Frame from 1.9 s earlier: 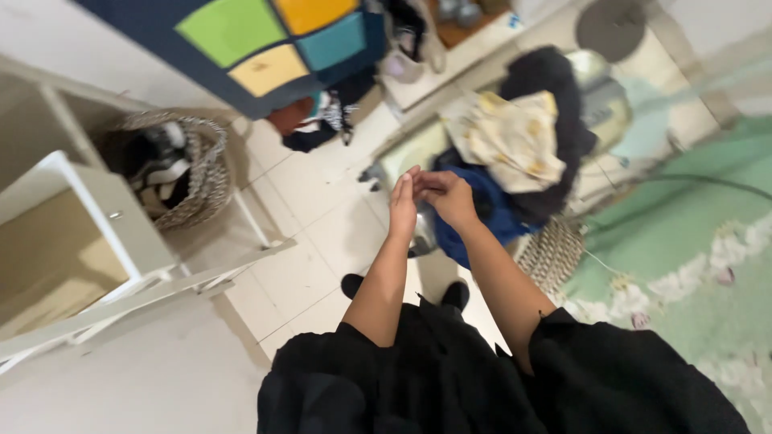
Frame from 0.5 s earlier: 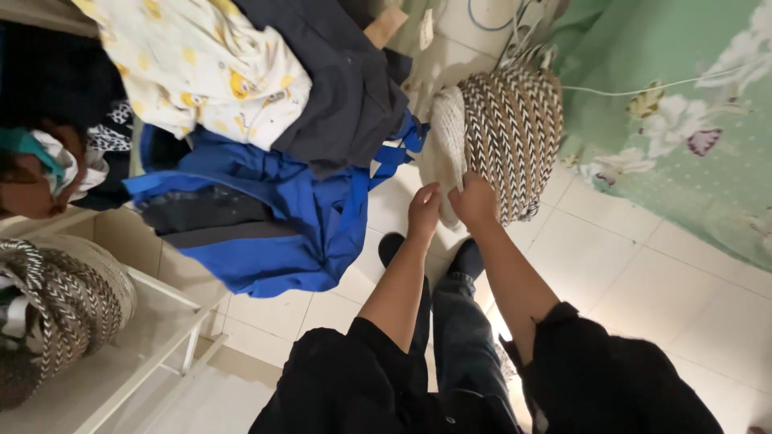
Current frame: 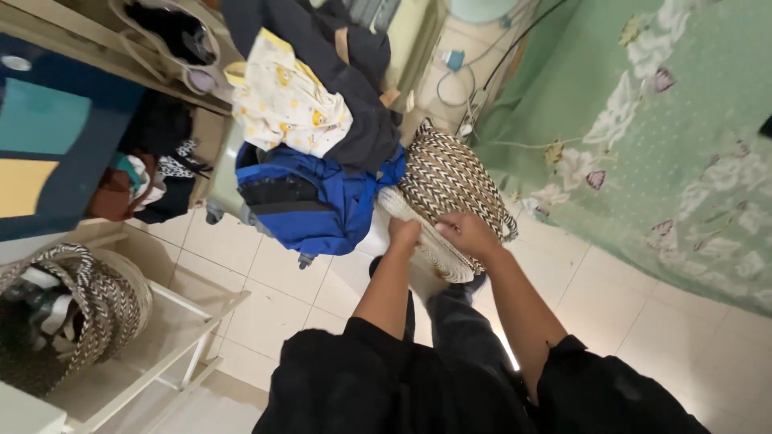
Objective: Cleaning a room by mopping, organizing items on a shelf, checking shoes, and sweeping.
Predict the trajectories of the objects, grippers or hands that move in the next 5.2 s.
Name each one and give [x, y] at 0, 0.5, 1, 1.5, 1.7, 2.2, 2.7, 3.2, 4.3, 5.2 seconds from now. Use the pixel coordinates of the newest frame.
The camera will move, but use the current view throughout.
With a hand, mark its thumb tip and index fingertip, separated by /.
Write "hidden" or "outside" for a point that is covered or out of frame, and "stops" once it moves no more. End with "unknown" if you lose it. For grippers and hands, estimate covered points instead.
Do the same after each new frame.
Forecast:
empty woven basket with white base: [449, 199] [446, 234] [381, 316] [257, 388] [212, 393] [96, 354] [47, 354] [43, 377] [128, 348] [93, 365]
left hand: [418, 225]/[409, 214] [408, 264]/[401, 251] [350, 326]/[349, 324] [282, 412]/[285, 417] [252, 410]/[254, 416] [157, 361]/[158, 353] [127, 344]/[134, 363] [113, 372]/[116, 398] [173, 366]/[187, 367] [192, 342]/[194, 352]
right hand: [439, 232]/[437, 220] [467, 215]/[485, 165] [380, 366]/[356, 353] [316, 332]/[304, 291] [251, 338]/[283, 310] [166, 292]/[176, 279] [88, 299]/[104, 290] [88, 303]/[93, 301] [153, 340]/[166, 326] [99, 373]/[97, 360]

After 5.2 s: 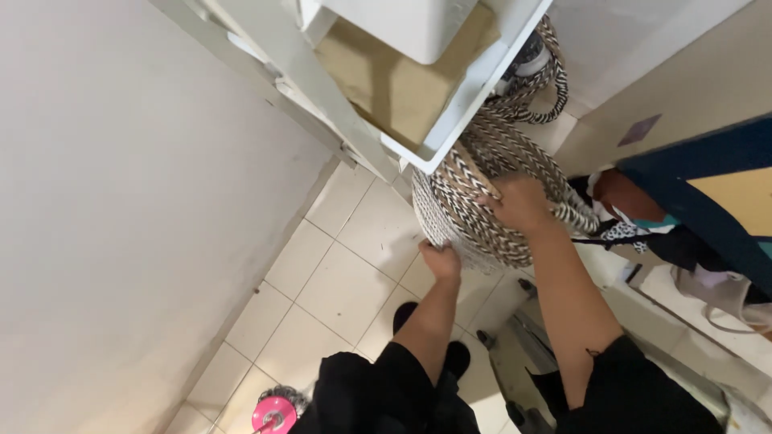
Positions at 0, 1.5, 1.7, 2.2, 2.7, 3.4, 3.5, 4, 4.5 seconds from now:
empty woven basket with white base: [489, 193] [469, 258] [415, 278] [277, 358] [234, 349] [223, 350] [203, 377] [230, 360] [279, 327]
left hand: [446, 237]/[430, 232] [414, 284]/[403, 265] [377, 313]/[367, 289] [207, 363]/[170, 369] [161, 384]/[136, 363] [148, 386]/[130, 367] [133, 399]/[103, 387] [178, 381]/[158, 367] [235, 347]/[221, 333]
right hand: [477, 201]/[491, 195] [492, 248]/[541, 201] [453, 267]/[483, 238] [317, 330]/[318, 304] [283, 309]/[295, 295] [271, 318]/[287, 303] [254, 356]/[268, 332] [276, 353]/[287, 333] [305, 328]/[310, 309]

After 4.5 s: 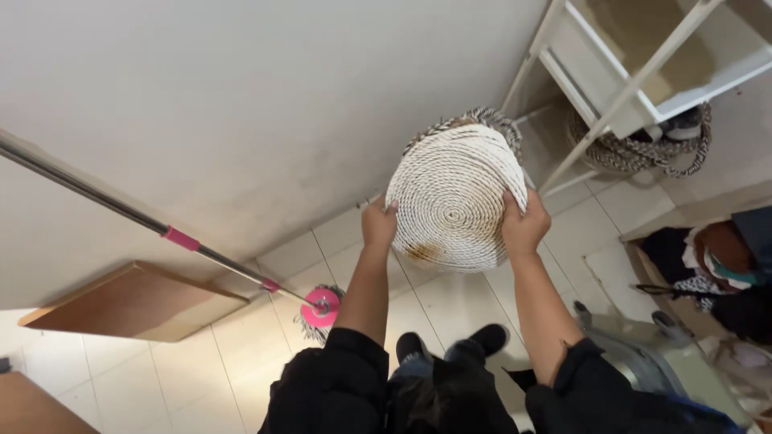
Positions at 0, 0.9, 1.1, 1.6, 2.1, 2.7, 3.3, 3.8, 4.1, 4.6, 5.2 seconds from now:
empty woven basket with white base: [458, 193] [550, 232] [584, 229] [635, 237] [662, 230] [657, 170] [623, 183] [642, 197] [625, 192] [587, 168] [570, 145]
left hand: [394, 199]/[382, 186] [490, 231]/[480, 232] [519, 228]/[508, 229] [578, 249]/[569, 226] [607, 226]/[615, 185] [598, 215]/[571, 202] [547, 198]/[538, 196] [520, 161]/[512, 162] [511, 176]/[505, 170] [538, 141]/[540, 148] [541, 207]/[539, 208]
right hand: [507, 190]/[516, 180] [538, 266]/[532, 248] [584, 272]/[579, 252] [659, 276]/[668, 266] [680, 256]/[690, 248] [662, 169]/[676, 150] [611, 199]/[638, 224] [591, 192]/[636, 219] [612, 191]/[609, 194] [631, 166]/[652, 164] [569, 217]/[569, 211]

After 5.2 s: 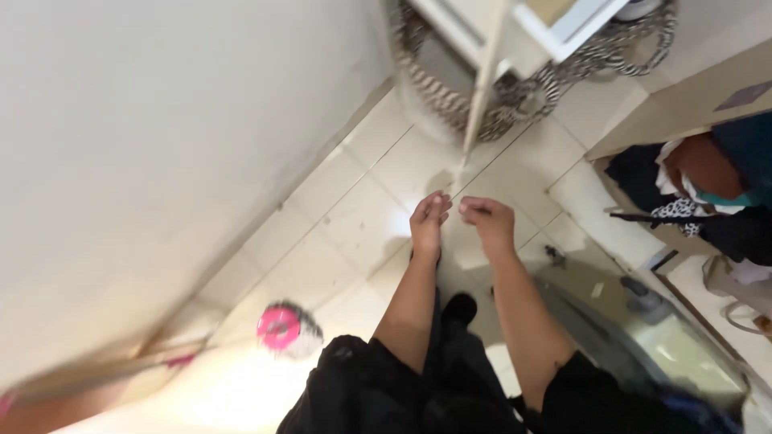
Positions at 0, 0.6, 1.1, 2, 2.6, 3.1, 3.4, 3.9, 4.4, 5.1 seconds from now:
pink spin mop: [187, 359] [187, 359] [187, 359] outside outside outside outside outside outside outside
left hand: [433, 202]/[436, 197] [287, 265]/[281, 253] [151, 384]/[154, 369] outside/[124, 426] outside outside outside outside outside outside
right hand: [466, 207]/[468, 198] [289, 266]/[293, 258] [154, 380]/[159, 358] outside outside outside outside outside outside outside

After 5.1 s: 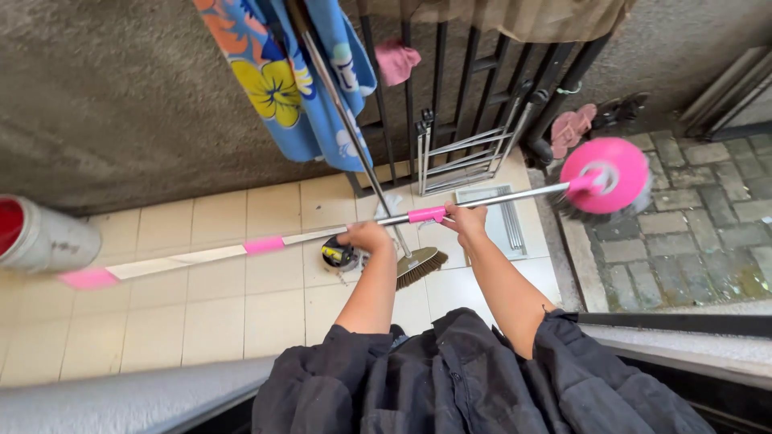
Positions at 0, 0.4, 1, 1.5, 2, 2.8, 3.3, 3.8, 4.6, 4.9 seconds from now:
pink spin mop: [416, 217] [507, 173] [527, 104] [544, 76] [549, 70] [512, 147] [512, 147] [512, 147] [512, 147] hidden
olive broom with metal handle: [352, 139] [352, 139] [352, 139] [352, 139] [352, 139] [398, 134] [571, 296] outside outside outside
left hand: [350, 222]/[345, 228] [436, 221]/[425, 220] [498, 134]/[499, 122] [514, 138]/[517, 122] [494, 147]/[491, 134] [411, 170]/[408, 150] [520, 310]/[527, 302] outside outside outside
right hand: [447, 201]/[455, 203] [475, 189]/[501, 171] [504, 128]/[518, 110] [513, 127]/[524, 107] [516, 128]/[534, 101] [375, 142]/[385, 123] [571, 263]/[546, 278] outside outside outside

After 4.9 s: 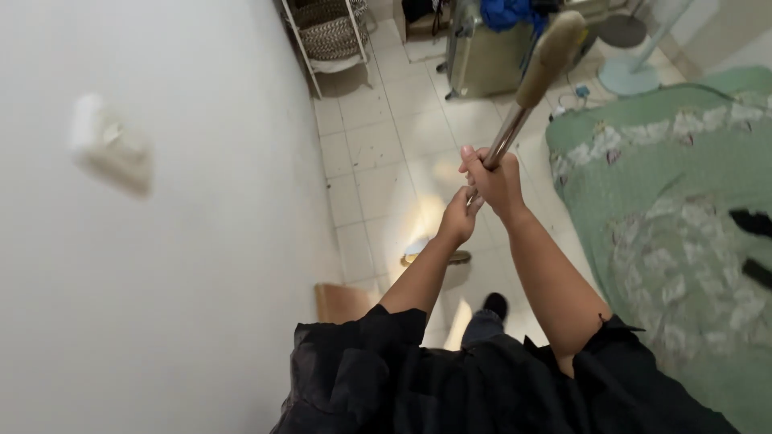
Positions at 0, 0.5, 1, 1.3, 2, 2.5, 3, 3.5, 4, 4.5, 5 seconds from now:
olive broom with metal handle: [492, 166] [493, 41] outside outside outside outside outside outside outside [306, 51] [315, 125]
left hand: [481, 196]/[478, 191] [466, 113]/[471, 105] [429, 13]/[426, 4] outside outside outside outside [363, 11]/[363, 14] [346, 32]/[345, 38] [308, 37]/[313, 46] [312, 103]/[312, 111]
right hand: [464, 147]/[465, 171] [470, 30]/[472, 53] outside outside outside outside outside outside outside [328, 79]/[323, 93] [331, 145]/[331, 146]

